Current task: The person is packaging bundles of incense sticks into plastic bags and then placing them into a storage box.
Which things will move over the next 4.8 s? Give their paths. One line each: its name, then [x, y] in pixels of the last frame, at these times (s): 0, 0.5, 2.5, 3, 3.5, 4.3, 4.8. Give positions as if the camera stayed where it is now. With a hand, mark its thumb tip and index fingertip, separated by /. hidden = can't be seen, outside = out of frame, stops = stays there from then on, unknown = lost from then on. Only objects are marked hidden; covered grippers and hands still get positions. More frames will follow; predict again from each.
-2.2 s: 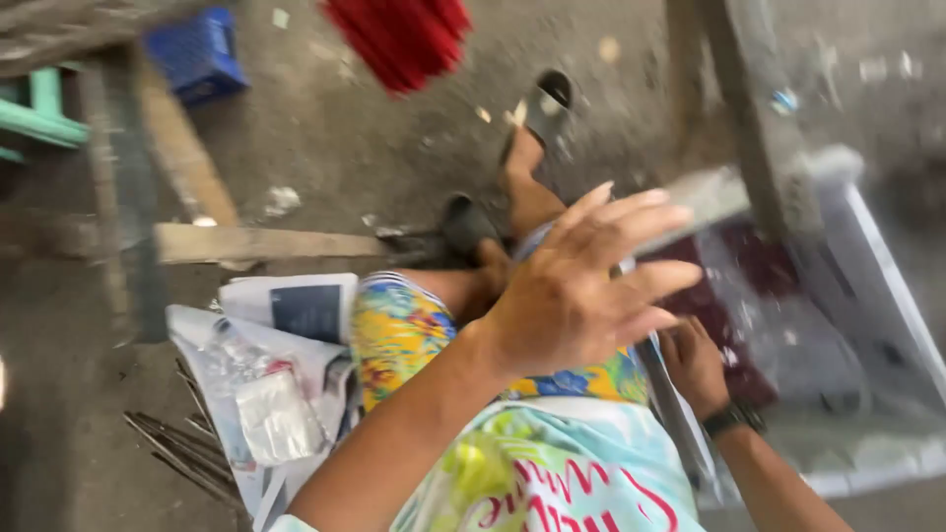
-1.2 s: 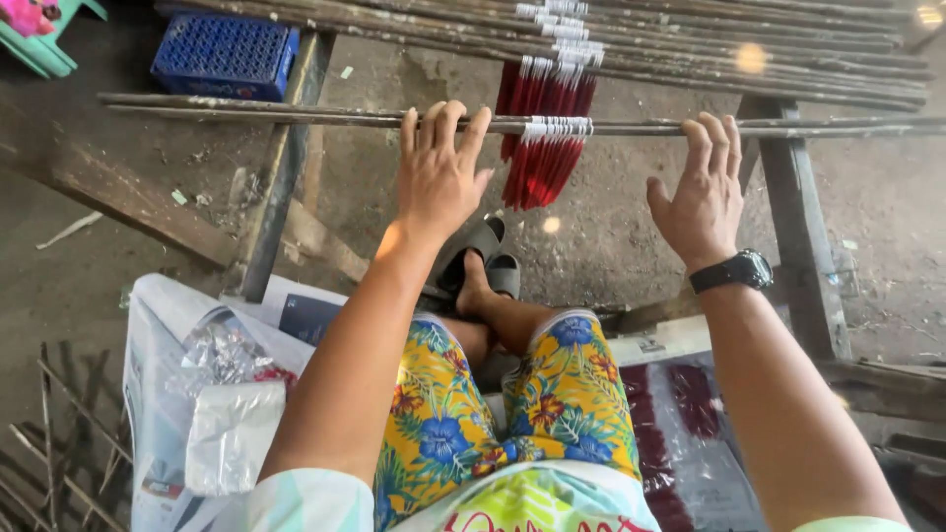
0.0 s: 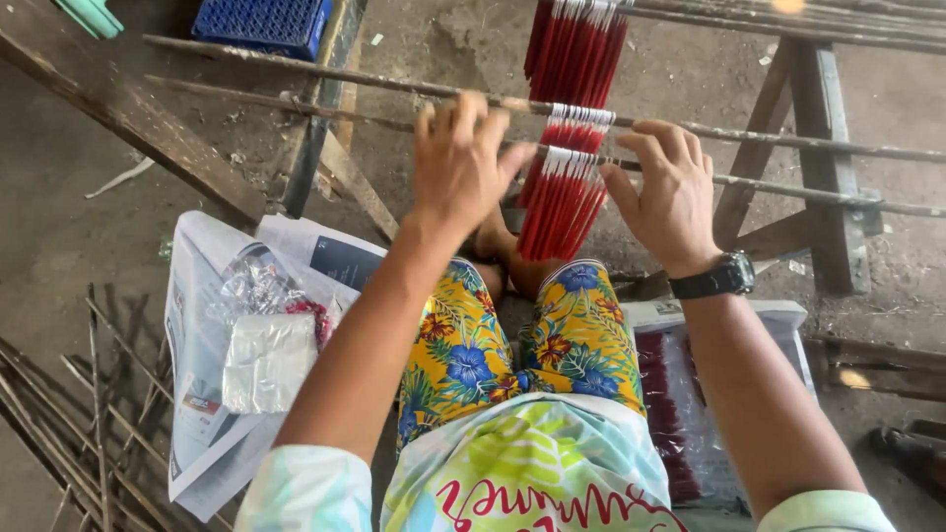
bundle of red sticks: [562, 207] [567, 169] [572, 183] stops
long wooden rod: [544, 108] [528, 120] hidden hidden hidden [555, 116] [555, 116]
clear plastic bag: hidden hidden [280, 349] [270, 310] [265, 301] [411, 315] [482, 338]
left hand: [527, 153]/[502, 113] [512, 173]/[493, 113] [242, 329]/[232, 333] [249, 259]/[246, 270] [233, 246]/[233, 254] [426, 310]/[426, 313] [458, 290]/[458, 302]
right hand: [602, 170]/[620, 143] [597, 190]/[610, 154] unknown

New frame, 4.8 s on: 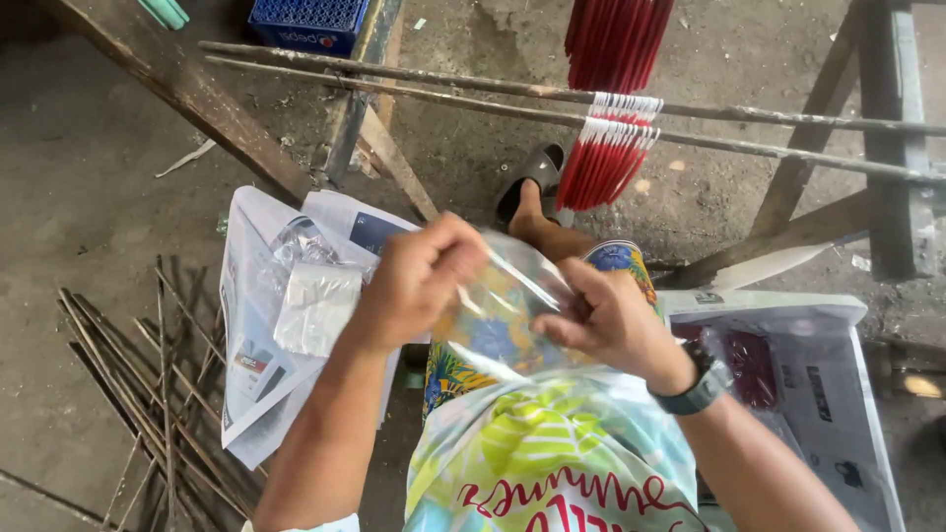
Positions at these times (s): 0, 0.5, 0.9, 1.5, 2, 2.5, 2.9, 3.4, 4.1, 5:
bundle of red sticks: [603, 167] [603, 167] [603, 167] [603, 167] [603, 167] [603, 167] [612, 157] [625, 160] [623, 198] [593, 209]
long wooden rod: [576, 121] [576, 121] [576, 121] [576, 121] [576, 121] [576, 121] [576, 121] [576, 121] [593, 144] [574, 138]
clear plastic bag: [506, 310] [484, 250] [529, 261] [538, 268] [629, 269] [631, 219] [631, 273] [621, 272] [633, 281] [600, 292]
left hand: [481, 259]/[481, 272] [352, 178]/[366, 198] [619, 334]/[599, 329] [574, 272]/[564, 283] [615, 229]/[606, 235] [651, 250]/[633, 244] [597, 125]/[583, 114] [621, 132]/[612, 126] [665, 182]/[668, 174] [635, 193]/[629, 179]
right hand: [546, 306]/[555, 291] [621, 288]/[614, 285] [615, 299]/[622, 318] [605, 306]/[629, 305] [699, 263]/[699, 232] [696, 248]/[696, 244] [673, 280]/[672, 270] [672, 280]/[671, 278] [678, 282]/[677, 276] [626, 265]/[613, 256]

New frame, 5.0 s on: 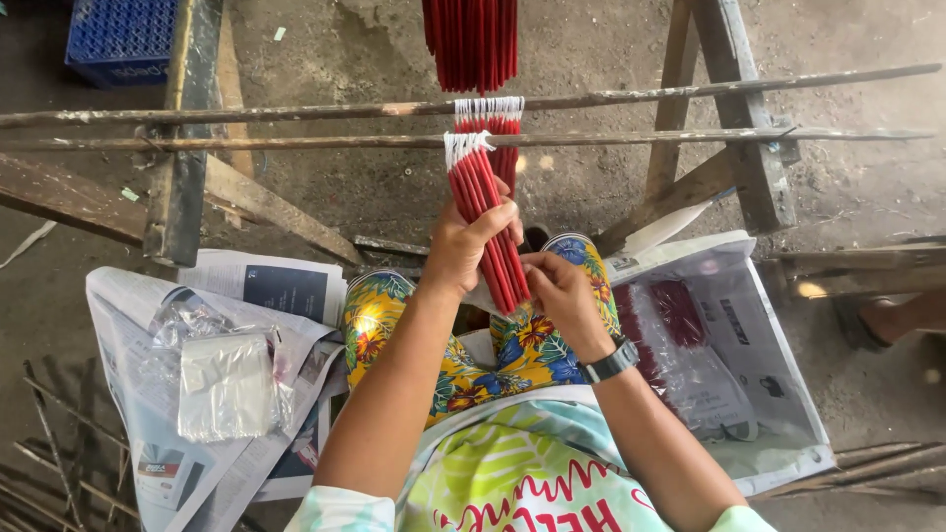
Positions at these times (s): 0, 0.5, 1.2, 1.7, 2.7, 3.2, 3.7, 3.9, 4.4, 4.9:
bundle of red sticks: [485, 222] [476, 202] [472, 187] [476, 182] [477, 185] [483, 184] stops
bundle of red sticks: [495, 130] [495, 130] [495, 130] [495, 130] [420, 213] [431, 213] [417, 178] stops
long wooden rod: [466, 106] [466, 106] [466, 106] [466, 106] [393, 131] [392, 131] [351, 109] stops
clear plastic bag: [514, 300] [501, 264] [473, 219] [471, 213] [478, 225] [485, 224] [484, 238] [490, 240] [486, 241] [479, 255]
left hand: [515, 205]/[507, 189] [496, 222]/[486, 204] [438, 194]/[438, 197] [437, 147]/[434, 138] [451, 230]/[449, 224] [461, 226]/[465, 207] [443, 160]/[431, 158] [447, 154]/[429, 151] [441, 155]/[415, 150] [454, 162]/[406, 154]
right hand: [529, 271]/[516, 264] [524, 229]/[509, 227] [514, 188]/[502, 175] [471, 237]/[479, 233] [495, 246]/[487, 239] [492, 250]/[488, 242] [478, 264]/[472, 253] [478, 269]/[469, 247] [484, 271]/[473, 252] [483, 258]/[474, 254]

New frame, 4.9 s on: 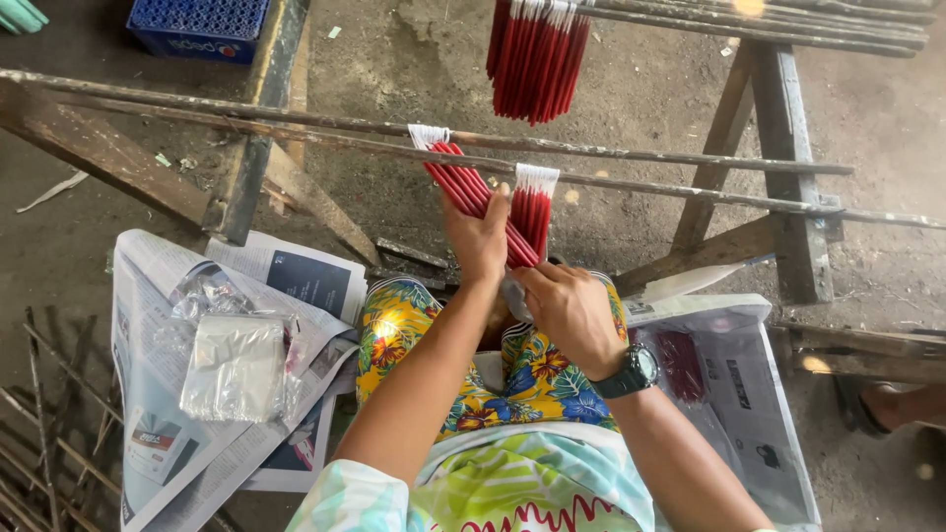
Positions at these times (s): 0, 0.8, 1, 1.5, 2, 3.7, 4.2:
bundle of red sticks: [532, 211] [540, 212] [540, 201] [558, 242] outside [546, 466] [531, 472]
bundle of red sticks: [473, 197] [504, 208] [507, 201] [533, 239] outside [543, 479] [523, 483]
long wooden rod: [495, 166] [495, 166] [495, 166] [554, 173] outside outside hidden
long wooden rod: [421, 133] [476, 152] [476, 152] [501, 156] [487, 413] outside hidden
clear plastic bag: [519, 284] [515, 259] [514, 249] [544, 243] outside [546, 466] [531, 472]
left hand: [509, 191]/[462, 175] [501, 233]/[491, 208] [451, 202]/[448, 184] [455, 168]/[445, 153] [436, 411]/[442, 397] outside [260, 446]/[232, 433]
right hand: [523, 288]/[513, 282] [525, 259]/[526, 258] [525, 231]/[525, 231] [565, 193]/[560, 200] outside [585, 412]/[579, 394] [554, 411]/[541, 399]

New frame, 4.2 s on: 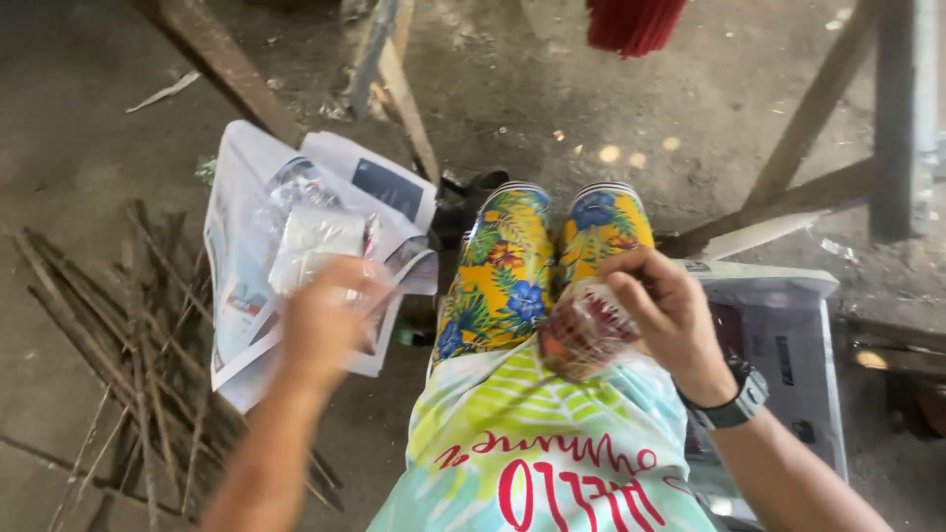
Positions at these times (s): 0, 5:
bundle of red sticks: [588, 328] [750, 392]
bundle of red sticks: [581, 334] [747, 389]
clear plastic bag: [588, 328] [750, 392]
right hand: [619, 275]/[607, 268] [717, 402]/[742, 396]

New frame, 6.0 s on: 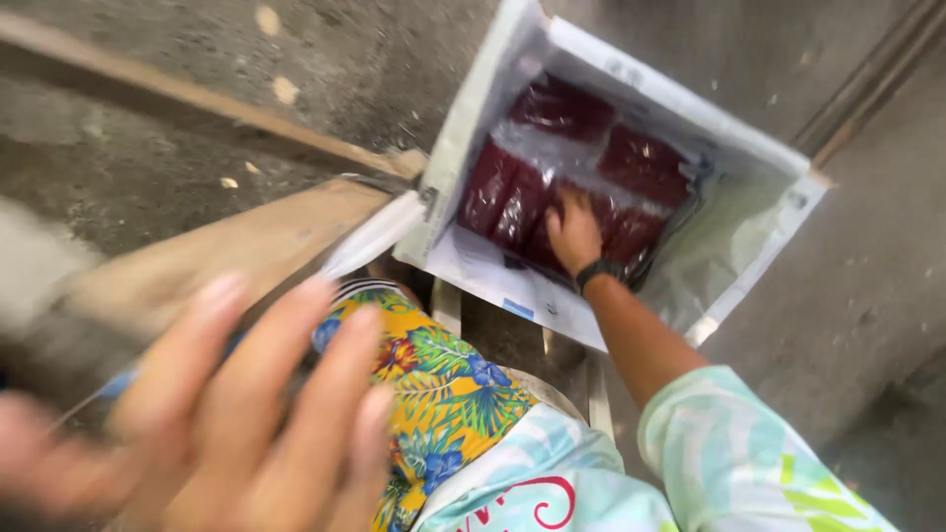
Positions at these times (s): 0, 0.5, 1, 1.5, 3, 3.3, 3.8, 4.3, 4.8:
left hand: [397, 469]/[305, 297] outside outside outside outside outside outside outside outside
right hand: [555, 211]/[561, 184] [442, 389]/[433, 370] outside/[287, 515] [335, 501]/[343, 477] outside outside outside outside outside

